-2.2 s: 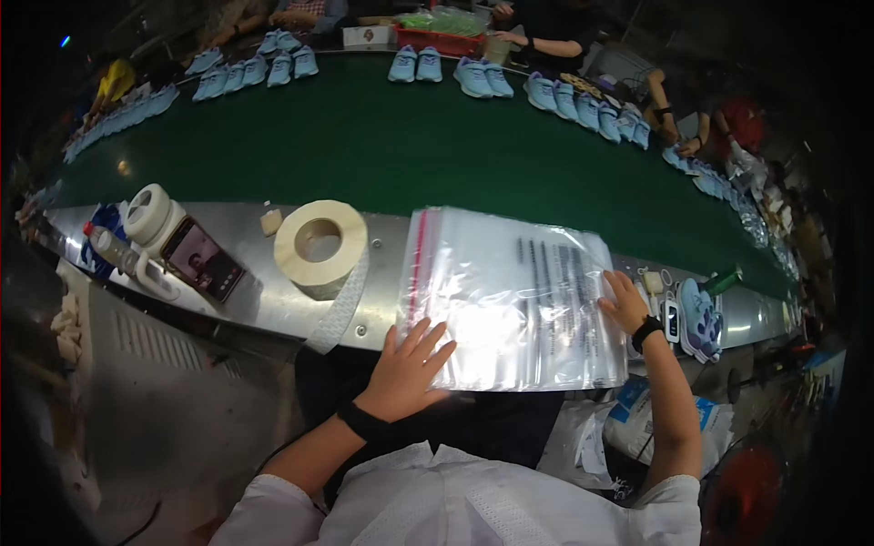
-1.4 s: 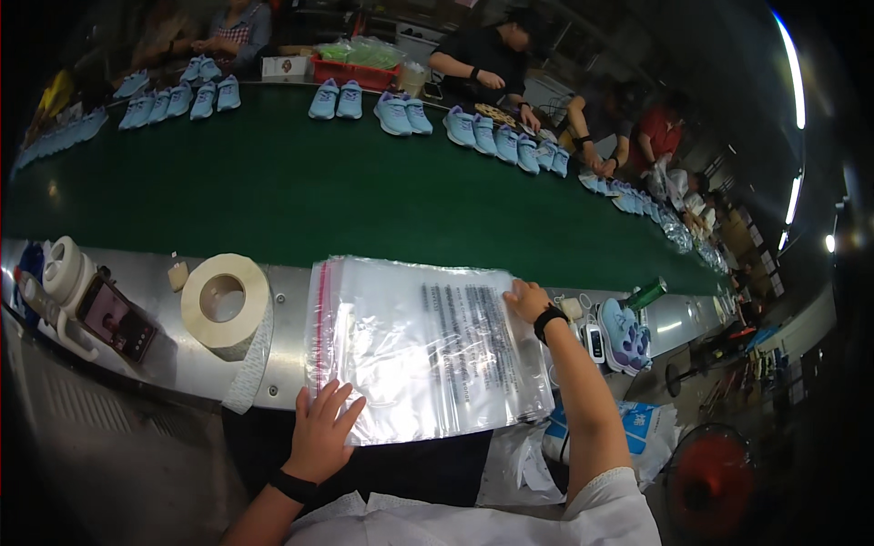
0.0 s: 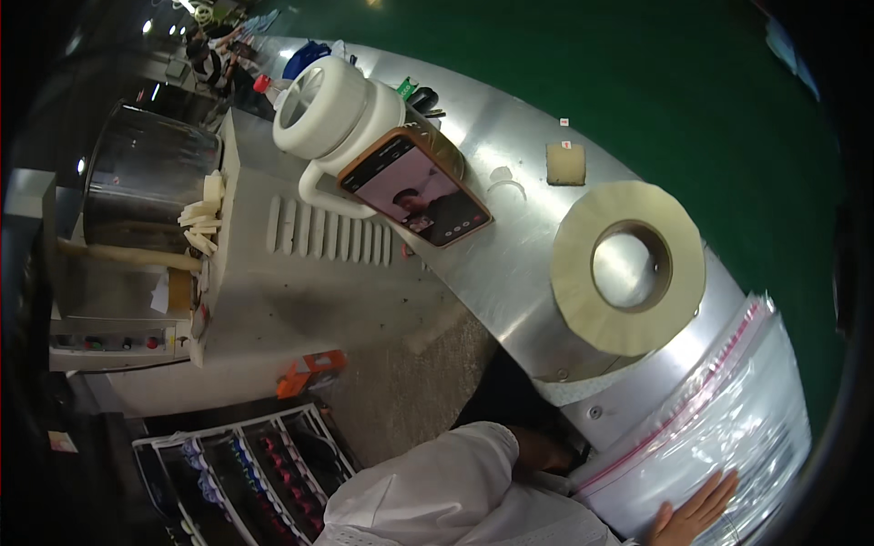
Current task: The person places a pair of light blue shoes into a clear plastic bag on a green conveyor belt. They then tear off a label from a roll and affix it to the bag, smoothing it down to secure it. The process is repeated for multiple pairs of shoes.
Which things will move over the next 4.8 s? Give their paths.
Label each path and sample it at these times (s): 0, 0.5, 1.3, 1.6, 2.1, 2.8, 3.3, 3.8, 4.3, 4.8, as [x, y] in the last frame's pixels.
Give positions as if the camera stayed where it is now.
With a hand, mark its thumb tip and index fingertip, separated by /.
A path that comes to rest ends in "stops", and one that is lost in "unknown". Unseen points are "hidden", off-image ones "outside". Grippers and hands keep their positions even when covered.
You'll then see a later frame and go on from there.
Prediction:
roll of labels: [627, 273] [627, 273] [627, 273] [627, 273] [627, 273] [620, 295] [679, 319] [687, 339] [657, 297] [648, 273]
left hand: [586, 491]/[593, 480] [596, 495]/[605, 483] [599, 487]/[616, 473] [600, 487]/[620, 472] [525, 387]/[524, 357] [539, 414]/[536, 404] [596, 355]/[616, 348] [549, 485]/[596, 438] [555, 448]/[585, 420] [556, 454]/[574, 447]
right hand: [659, 503]/[719, 474] [668, 497]/[716, 475] [709, 446]/[750, 423] unknown

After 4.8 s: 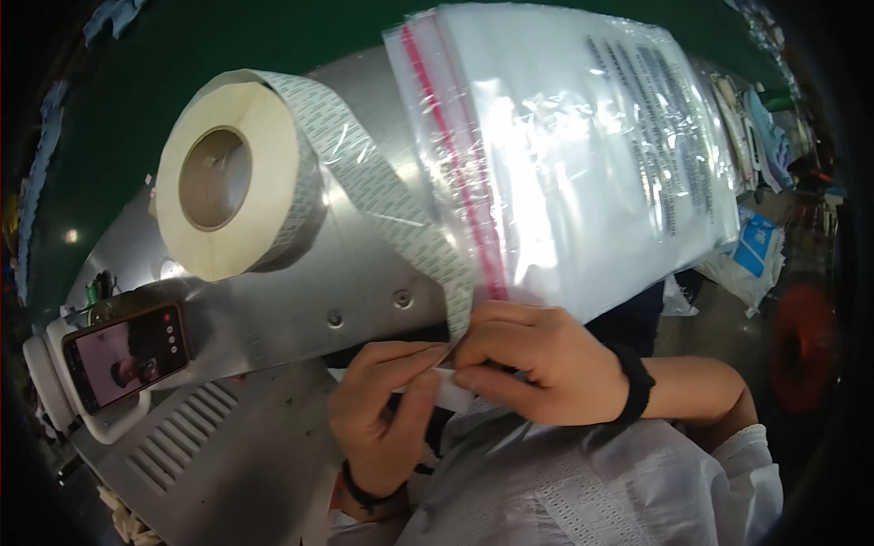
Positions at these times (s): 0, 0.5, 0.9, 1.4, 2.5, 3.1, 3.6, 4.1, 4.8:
clear plastic bag: [574, 157] [574, 157] [575, 138] [578, 115] [583, 131] [606, 109] [672, 112] [670, 138] [673, 138]
small white label: [451, 358] [507, 284] [549, 223] [591, 154] [586, 197] hidden hidden hidden hidden
left hand: [433, 373]/[430, 351] [579, 384]/[529, 259] [566, 363]/[507, 264] [556, 147]/[586, 170] [557, 163]/[595, 166] [517, 290]/[528, 239] [680, 286]/[670, 207] [629, 142]/[631, 89] [646, 168]/[629, 90]
right hand: [469, 378]/[471, 372] [554, 253]/[570, 241] [581, 228]/[585, 226] [602, 204]/[591, 200] [582, 334]/[595, 245] [721, 214]/[689, 185] [728, 227]/[709, 213] [699, 248]/[692, 250] [702, 274]/[692, 288]

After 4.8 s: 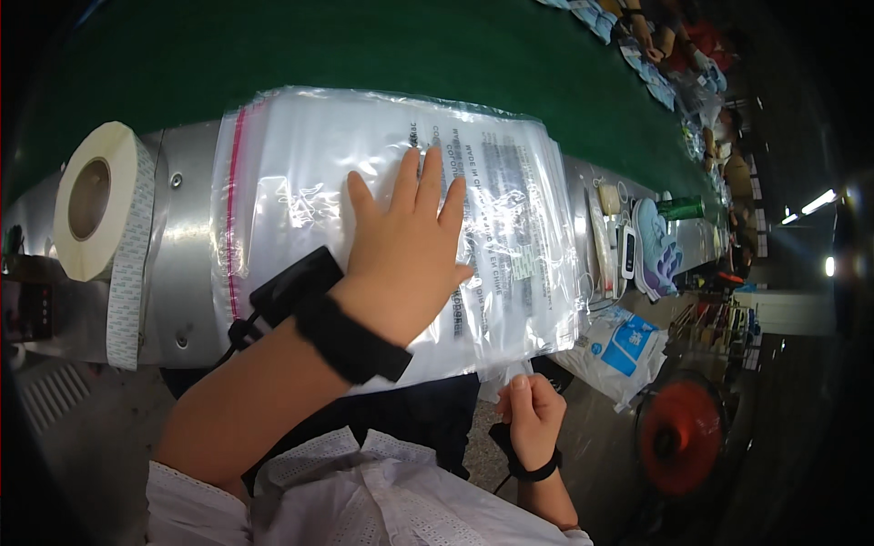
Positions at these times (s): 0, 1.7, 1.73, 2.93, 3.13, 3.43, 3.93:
roll of labels: [101, 202] [147, 182] [137, 188] [106, 202] stops
clear plastic bag: [508, 239] [492, 221] stops
small white label: hidden hidden hidden [256, 423] [236, 431] [237, 425] [240, 412]
left hand: [453, 267]/[449, 187] [167, 391]/[157, 381] [171, 406]/[162, 400] [253, 451]/[235, 434] [241, 450]/[220, 428] [224, 433]/[221, 421] [240, 431]/[229, 417]
right hand: [513, 377]/[503, 389] [277, 414]/[267, 377] [271, 419]/[257, 387] [269, 435]/[273, 431] [240, 435]/[250, 430] [244, 440]/[257, 434] [251, 411]/[255, 410]

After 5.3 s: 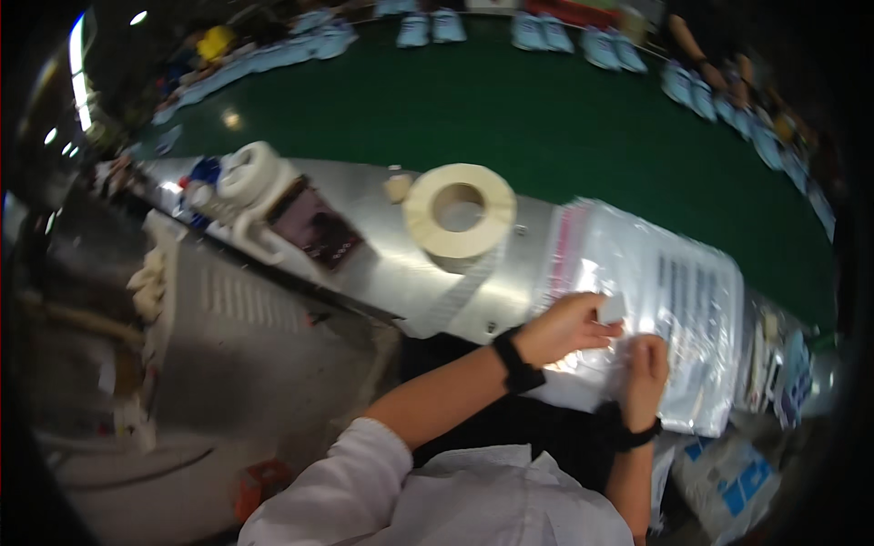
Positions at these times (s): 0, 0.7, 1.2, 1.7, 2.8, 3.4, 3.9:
clear plastic bag: [645, 307] [637, 313] [689, 337] [695, 343] [699, 350] [687, 337] [687, 337]
small white label: [610, 308] [617, 336] hidden hidden hidden hidden hidden
left hand: [600, 328]/[610, 319] [599, 315]/[603, 301] [561, 411]/[609, 370] [577, 389]/[607, 380] [633, 380]/[672, 352] [609, 423]/[643, 385] [405, 332]/[394, 314]
right hand: [640, 342]/[633, 346] [606, 384]/[620, 353] [710, 403]/[710, 388] [629, 416]/[667, 378] [664, 430]/[679, 416] [659, 421]/[670, 402] [587, 411]/[589, 393]

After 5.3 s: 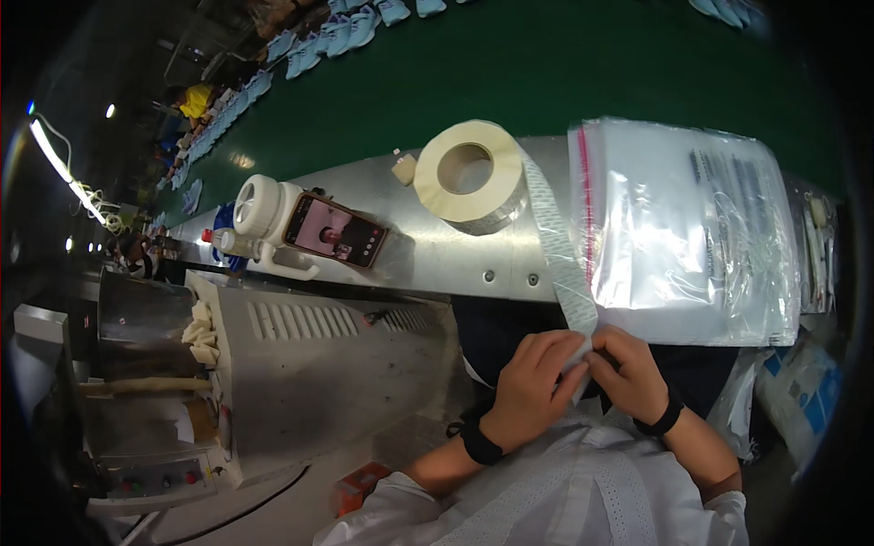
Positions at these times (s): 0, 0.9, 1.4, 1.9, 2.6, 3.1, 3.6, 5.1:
clear plastic bag: [669, 232] [669, 232] [669, 232] [669, 232] [669, 232] [669, 232] [674, 226] [669, 215]
small white label: [582, 349] [567, 341] [561, 335] [567, 326] [552, 298] [610, 297] [609, 298] hidden
left hand: [574, 359]/[575, 333] [561, 350]/[561, 340] [558, 345]/[556, 337] [560, 337]/[562, 330] [547, 302]/[552, 284] [601, 319]/[610, 292] [590, 297]/[600, 284] [658, 235]/[662, 235]
right hand: [590, 358]/[588, 352] [572, 361]/[577, 354] [569, 354]/[573, 349] [576, 343]/[576, 340] [629, 333]/[635, 328] [614, 281]/[637, 269] [640, 269]/[643, 270] [696, 265]/[686, 265]

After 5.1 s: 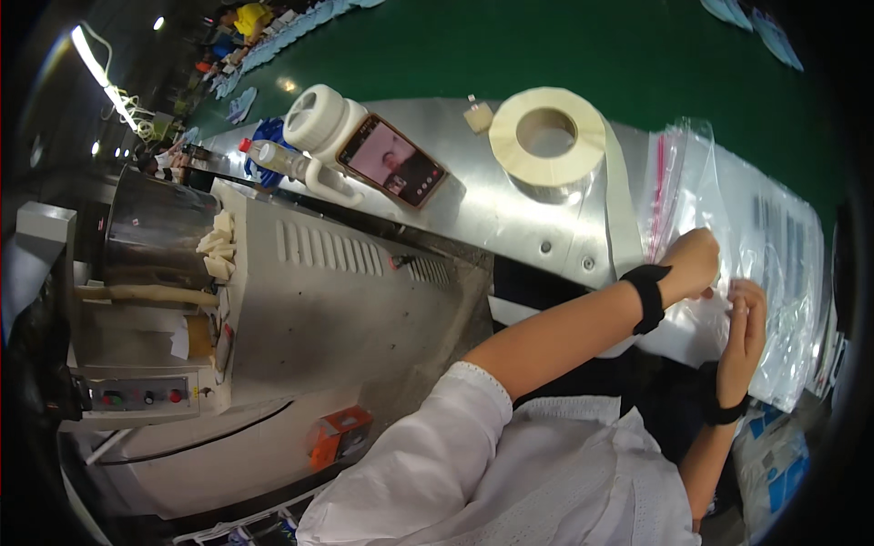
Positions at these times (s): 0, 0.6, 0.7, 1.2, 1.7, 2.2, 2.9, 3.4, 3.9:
clear plastic bag: [731, 246] [727, 259] [736, 259] [741, 250] [792, 282] [785, 297] [786, 290] [790, 300] [790, 303]
left hand: [709, 261]/[712, 262] [716, 251]/[726, 260] [684, 261]/[694, 246] [633, 270]/[645, 285] [652, 288]/[651, 260] [724, 345]/[739, 309] [758, 295]/[761, 242] [765, 288]/[764, 233] [729, 384]/[722, 367]
right hand: [740, 302]/[731, 299] [701, 334]/[722, 294] [702, 337]/[712, 297] [717, 302]/[717, 294] [801, 367]/[798, 370] [793, 385]/[806, 378] [750, 386]/[750, 378] [750, 401]/[760, 388] [748, 388]/[757, 370]

